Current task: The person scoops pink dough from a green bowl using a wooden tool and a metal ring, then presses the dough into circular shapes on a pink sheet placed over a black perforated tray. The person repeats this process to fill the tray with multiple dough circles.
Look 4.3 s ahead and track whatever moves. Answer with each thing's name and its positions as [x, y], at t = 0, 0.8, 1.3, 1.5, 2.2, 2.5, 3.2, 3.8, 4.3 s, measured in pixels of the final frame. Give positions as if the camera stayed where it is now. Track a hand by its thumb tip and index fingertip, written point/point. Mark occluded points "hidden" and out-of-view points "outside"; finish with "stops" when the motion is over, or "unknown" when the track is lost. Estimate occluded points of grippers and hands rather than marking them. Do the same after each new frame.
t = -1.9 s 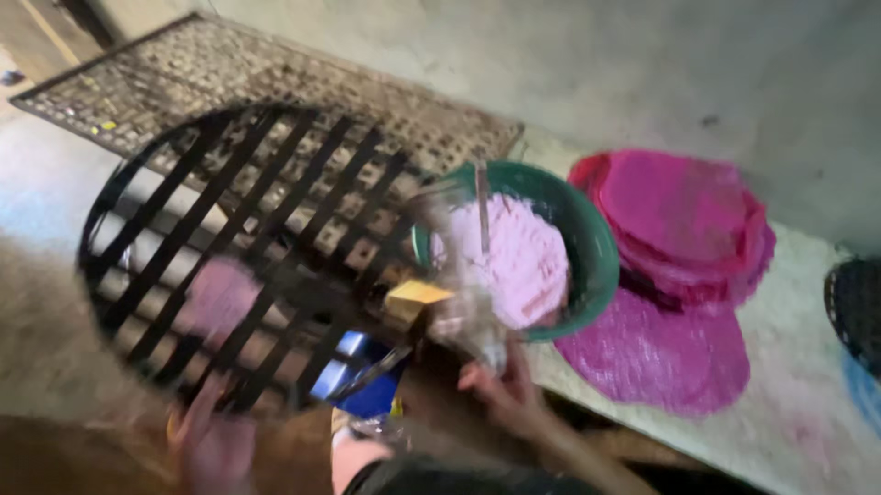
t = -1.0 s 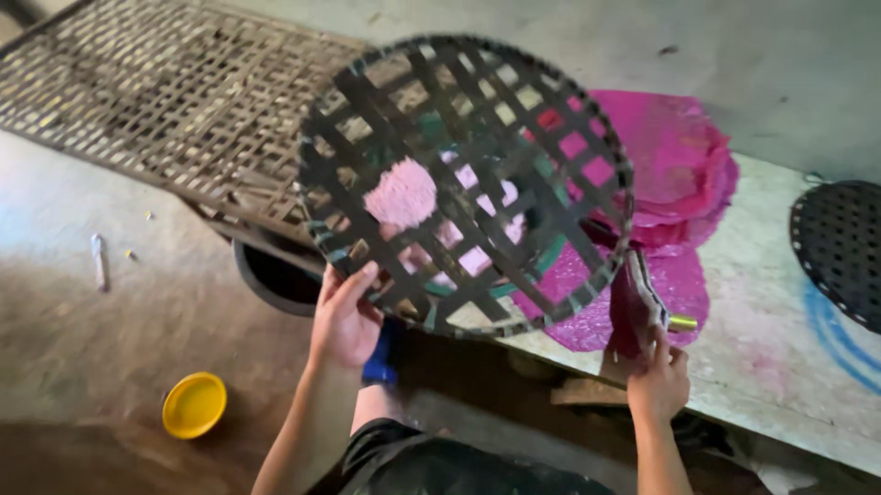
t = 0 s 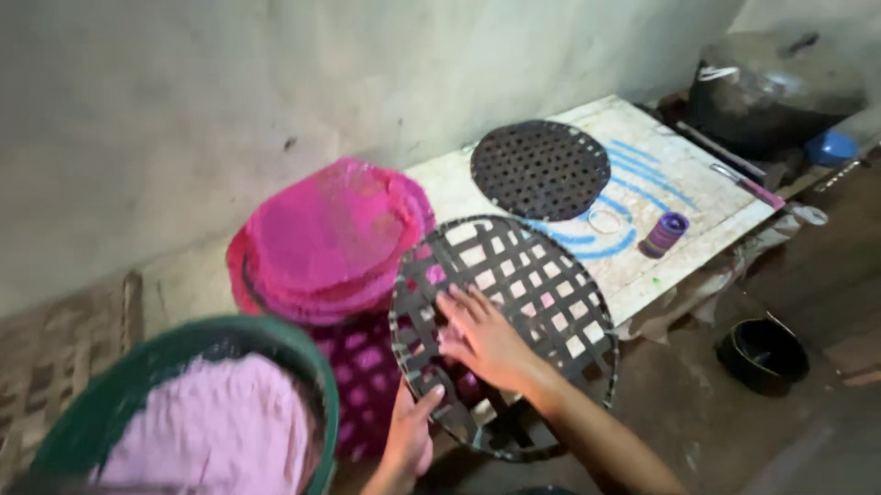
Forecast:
round black woven tray with wide slats: [504, 337] [546, 204] [615, 147] [728, 37] [728, 37] [728, 37] [560, 198] [622, 136] [561, 185]
small pink dough disc: [453, 337] [649, 274] [692, 181] [689, 190] [714, 164] stops
small blue bowl: [830, 147] [830, 147] [830, 147] [830, 147] [830, 147] [838, 55] [740, 130] [642, 204] [523, 201]
stack of dark tightly woven trays: [540, 169] [540, 169] [540, 169] [540, 169] [540, 169] [540, 169] [540, 169] [540, 169] [543, 137]
left hand: [440, 389]/[425, 353] [473, 285]/[459, 272] [506, 249]/[471, 228] [563, 216]/[544, 190] [615, 195]/[595, 181] [643, 166]/[630, 151] [522, 305]/[521, 327] [532, 259]/[506, 262] [483, 291]/[471, 285]
right hand: [445, 343]/[444, 293] [646, 288]/[635, 280] [689, 209]/[679, 197] [680, 214]/[678, 204] [711, 178]/[708, 173] [760, 103]/[762, 95] [663, 115]/[660, 97] [624, 228]/[602, 214] [551, 159]/[549, 152]

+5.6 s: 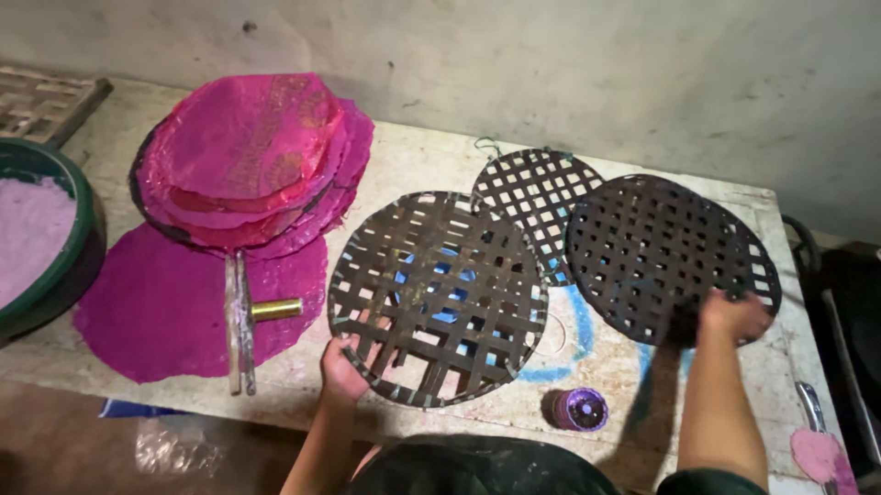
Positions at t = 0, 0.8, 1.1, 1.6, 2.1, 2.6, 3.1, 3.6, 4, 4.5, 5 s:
round black woven tray with wide slats: [438, 298] [415, 300] stops
wooden dough press with brass nozzle: [241, 316] [241, 316] [241, 316] [241, 316] [241, 316] [241, 316] [241, 316] [241, 316] [241, 316] [246, 334] [310, 319]
stack of dark tightly woven trays: [670, 261] [527, 243] stops
round bright pink plastic sheet: [248, 138] [248, 138] [244, 149] [310, 179] [383, 302] [440, 316] [434, 300] stops
translucent red plastic sheet: hidden hidden hidden [236, 150] [283, 211] [354, 232] [245, 119] [270, 190] stops
thin white ring: [548, 336] [548, 336] [548, 336] [548, 336] [548, 336] [509, 335] [470, 335] [431, 335] [391, 327] stops
left hand: [346, 337]/[372, 309] [302, 319]/[279, 292] [274, 211]/[265, 187] [326, 108]/[338, 85] [286, 223]/[296, 213] [309, 212]/[249, 177] [170, 100]/[106, 74] [369, 343]/[349, 317] [331, 340]/[324, 329] [253, 355]/[264, 336] [211, 346]/[216, 318]
right hand: [719, 282]/[758, 290] [539, 293]/[550, 266] [462, 311]/[461, 282] [447, 289]/[450, 265] [471, 298]/[475, 280] [540, 311]/[558, 295] [569, 289]/[577, 294] [450, 327]/[454, 321] [428, 319]/[434, 286] [253, 360]/[263, 348] [317, 379]/[331, 351]

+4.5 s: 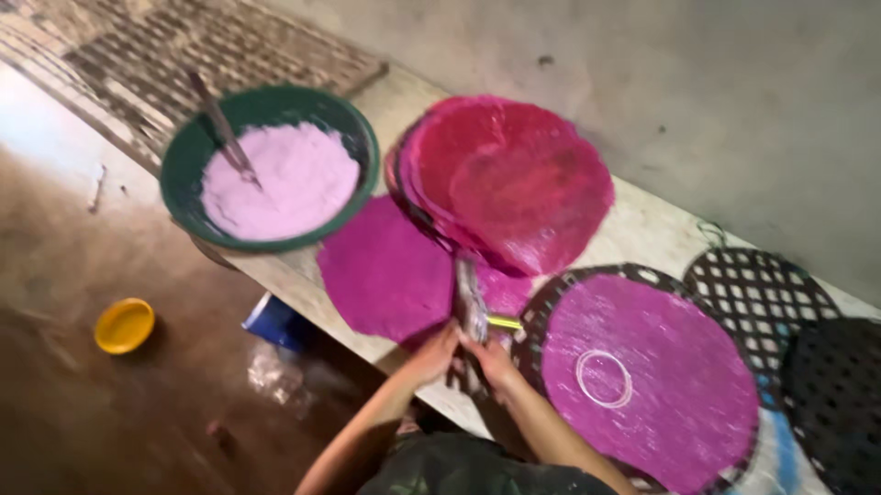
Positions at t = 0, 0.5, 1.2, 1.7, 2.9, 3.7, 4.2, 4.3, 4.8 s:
wooden dough press with brass nozzle: [471, 313] [523, 317] [585, 331] [582, 329] [392, 414] [272, 237] [228, 176] [238, 184] [257, 186]
round magenta plastic sheets: [399, 269] [412, 261] [508, 103] [490, 141] stops
green bowl of pink dough: [270, 168] [270, 168] [270, 168] [262, 170] [402, 278] stops
thin flat wooden stick: [224, 128] [224, 128] [224, 128] [224, 128] [224, 128] [224, 128] [447, 270] [499, 254] [431, 272]
left hand: [465, 333]/[470, 318] [421, 305]/[433, 283] [427, 55]/[453, 31] [315, 236]/[323, 223] [401, 462]/[443, 415] [306, 283]/[330, 280] [294, 232]/[292, 212] [301, 237]/[299, 216] [313, 225]/[308, 206]
right hand: [464, 338]/[467, 329] [517, 383]/[531, 361] [570, 396]/[578, 387] [568, 388]/[588, 363] [506, 430]/[494, 374] [385, 179]/[351, 159] [437, 274]/[443, 273] [475, 258]/[480, 258] [415, 282]/[424, 259]

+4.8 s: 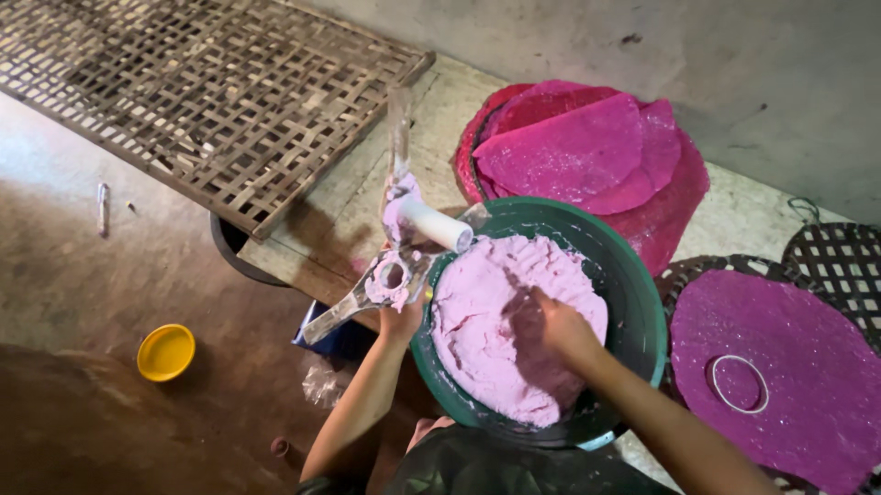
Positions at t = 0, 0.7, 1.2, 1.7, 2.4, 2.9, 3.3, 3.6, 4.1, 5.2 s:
wooden dough press with brass nozzle: [399, 254] [472, 262] [477, 265] [465, 224] [522, 267] [491, 275] [465, 257] [498, 269] [463, 230] [694, 358]
thin flat wooden stick: [530, 300] [575, 321] [660, 334] [565, 341] [616, 311] [688, 341] [705, 355] [653, 330] [532, 329] hidden
left hand: [424, 273]/[414, 252] [478, 292]/[478, 224] [491, 281]/[483, 239] [477, 249]/[471, 210] [512, 310]/[502, 223] [489, 293]/[491, 237] [480, 283]/[477, 242] [513, 301]/[500, 235] [468, 250]/[468, 219] [607, 391]/[635, 383]
right hand: [532, 319]/[533, 292] [592, 330]/[562, 317] [609, 337]/[572, 308] [556, 345]/[545, 308] [597, 316]/[582, 304] [632, 357]/[606, 327] [633, 354]/[615, 329] [585, 334]/[573, 312] [542, 345]/[535, 310] [875, 336]/[766, 241]

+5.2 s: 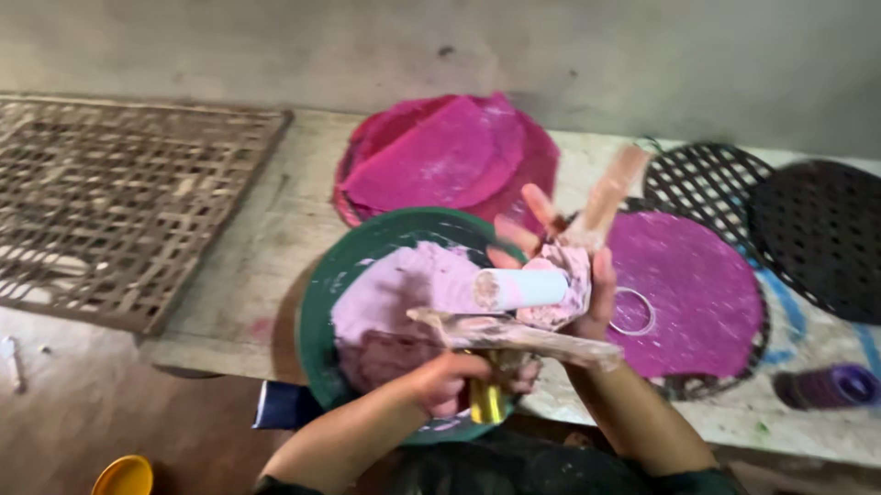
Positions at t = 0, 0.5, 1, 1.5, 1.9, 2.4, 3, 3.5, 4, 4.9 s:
round black woven tray with wide slats: [674, 300] [674, 300] [674, 300] [638, 297] [679, 272] stops
wooden dough press with brass nozzle: [530, 313] [746, 356] [783, 301] outside [863, 263] [712, 339] [670, 289] [679, 289] [664, 303] [699, 281]
round bright pink plastic sheet: [677, 293] [677, 293] [677, 293] [648, 294] [691, 268] stops
thin white ring: [630, 311] [630, 311] [630, 311] [630, 311] [639, 305] [627, 275] stops
left hand: [486, 369]/[514, 352] [701, 385]/[699, 332] [801, 336]/[777, 308] [594, 352]/[541, 328] [635, 342]/[634, 324] [614, 243]/[672, 211] [559, 243]/[574, 247] [576, 240]/[587, 246] [560, 247]/[576, 253] [612, 287]/[599, 266]
right hand: [611, 251]/[537, 198] outside outside/[795, 311] outside/[833, 303] outside/[819, 300] [789, 342]/[733, 377] [719, 295]/[713, 335] [726, 294]/[751, 338] [705, 310]/[715, 354] [778, 312]/[717, 310]

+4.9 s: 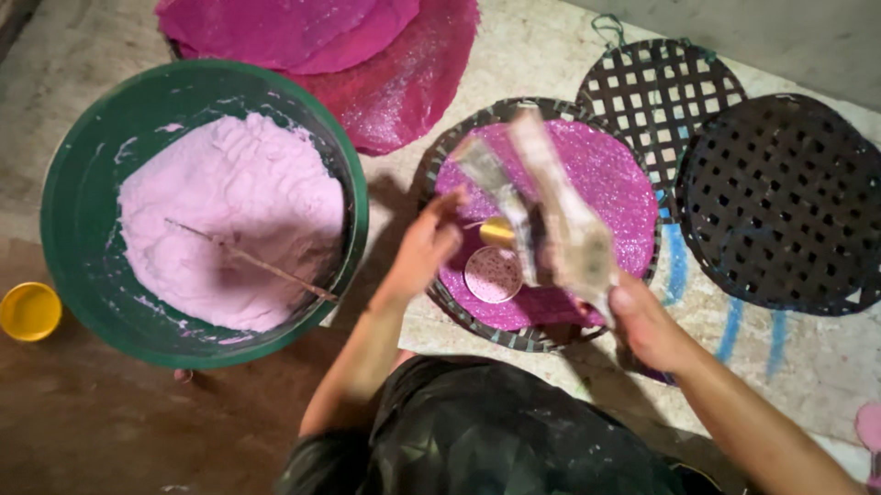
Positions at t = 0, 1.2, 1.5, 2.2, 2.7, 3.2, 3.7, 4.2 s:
wooden dough press with brass nozzle: [557, 234] [531, 238] [490, 193] [479, 182] [493, 177] [489, 171] [530, 161] [617, 183]
thin white ring: [493, 274] [493, 274] [493, 274] [493, 274] [493, 274] [493, 274] [493, 274] [475, 218]
left hand: [463, 225]/[462, 193] [448, 148]/[478, 128] [378, 120]/[394, 135] [377, 111]/[389, 131] [398, 107]/[407, 126] [389, 107]/[412, 112] [444, 232]/[437, 186] [476, 248]/[456, 166]
right hand: [618, 291]/[571, 269] [582, 252]/[560, 285] [532, 199]/[556, 238] [513, 189]/[527, 210] [533, 184]/[550, 208] [528, 180]/[542, 203] [572, 182]/[559, 211] [653, 237]/[600, 241]

